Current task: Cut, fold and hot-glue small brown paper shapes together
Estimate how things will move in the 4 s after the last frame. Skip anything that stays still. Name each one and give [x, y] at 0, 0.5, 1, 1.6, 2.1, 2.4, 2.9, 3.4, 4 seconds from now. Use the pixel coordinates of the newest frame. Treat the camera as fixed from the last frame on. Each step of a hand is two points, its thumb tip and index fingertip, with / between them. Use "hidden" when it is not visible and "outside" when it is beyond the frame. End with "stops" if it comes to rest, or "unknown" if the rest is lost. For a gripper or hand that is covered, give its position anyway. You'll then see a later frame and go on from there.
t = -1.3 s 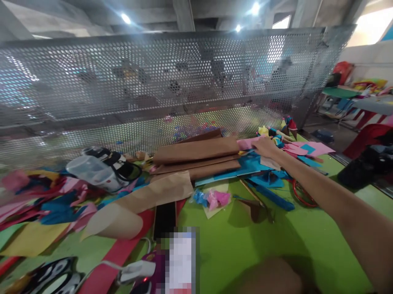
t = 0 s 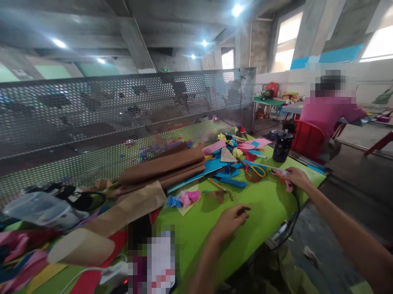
pink hot glue gun: [284, 176] [267, 184] [238, 197] [229, 193] [216, 194] [218, 195] [220, 196] stops
long translucent glue stick: hidden hidden [247, 174] [262, 208] [252, 191] [250, 196] [255, 195] stops
left hand: [249, 214]/[251, 210] [256, 203]/[252, 193] [242, 198]/[238, 195] [231, 196]/[231, 193] [214, 195]/[217, 195] [218, 197]/[220, 195] [221, 199]/[222, 198] stops

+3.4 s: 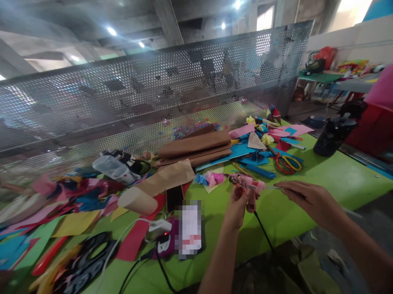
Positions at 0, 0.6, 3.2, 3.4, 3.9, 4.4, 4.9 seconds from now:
pink hot glue gun: [250, 185] [250, 185] [257, 185] [258, 186] stops
long translucent glue stick: [291, 192] [292, 192] hidden [303, 194] [306, 195] stops
left hand: [251, 189]/[250, 187] [250, 189]/[250, 186] [256, 191]/[254, 187] [258, 192]/[257, 186] [260, 193]/[260, 187] stops

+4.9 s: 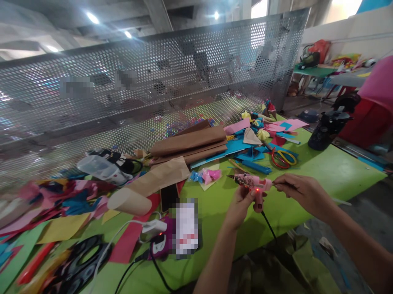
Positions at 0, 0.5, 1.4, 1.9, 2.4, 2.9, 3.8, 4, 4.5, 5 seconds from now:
pink hot glue gun: [256, 183] [256, 184] [254, 181] [257, 178] [283, 178] [296, 176] [287, 180] stops
small brown paper cone: hidden hidden hidden hidden [242, 179] [245, 177] [235, 172] [232, 170] [225, 176] [231, 169]
long translucent glue stick: [302, 189] [299, 191] [300, 190] [304, 187] [325, 196] [343, 173] [306, 178] stops
left hand: [257, 190]/[257, 186] [257, 190]/[257, 184] [255, 188]/[254, 184] [251, 185]/[249, 180] [279, 188]/[272, 177] [241, 180]/[232, 167] [231, 175]/[225, 165] [228, 175]/[226, 169] [226, 173]/[222, 166] [234, 176]/[232, 169]
right hand: [277, 186]/[274, 188] [276, 185]/[272, 185] [276, 184]/[275, 185] [275, 199]/[273, 194] [282, 186]/[277, 188] [292, 178]/[293, 184] [286, 174]/[288, 175] [250, 170]/[248, 165] [235, 175]/[233, 168] [237, 168]/[241, 169]

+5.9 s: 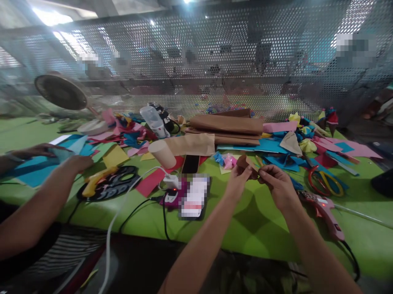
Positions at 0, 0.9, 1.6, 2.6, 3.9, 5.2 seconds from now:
small brown paper cone: [249, 167] [251, 164] [262, 169] [263, 171] [264, 167] [266, 175]
left hand: [255, 166]/[251, 165] [261, 170]/[259, 166] [263, 175]/[261, 179] [262, 172]/[262, 176] [255, 169]/[258, 164] [268, 181]/[268, 179]
right hand: [260, 172]/[262, 172] [258, 172]/[261, 173] [266, 169]/[265, 167] [271, 165]/[271, 170] [274, 164]/[273, 169] [271, 166]/[268, 172]

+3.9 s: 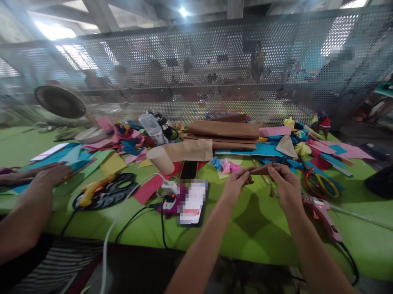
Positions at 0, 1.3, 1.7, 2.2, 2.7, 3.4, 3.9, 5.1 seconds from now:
left hand: [252, 172]/[254, 168] [265, 184]/[265, 182] [260, 179]/[259, 182] [259, 179]/[261, 182] [259, 179]/[262, 176] [253, 174]/[255, 172] [255, 174]/[254, 179] [263, 185]/[263, 175]
right hand: [270, 168]/[269, 173] [267, 169]/[265, 176] [266, 170]/[265, 171] [268, 168]/[269, 172] [271, 167]/[271, 172] [271, 167]/[275, 174] [271, 168]/[275, 175] [256, 177]/[262, 183]

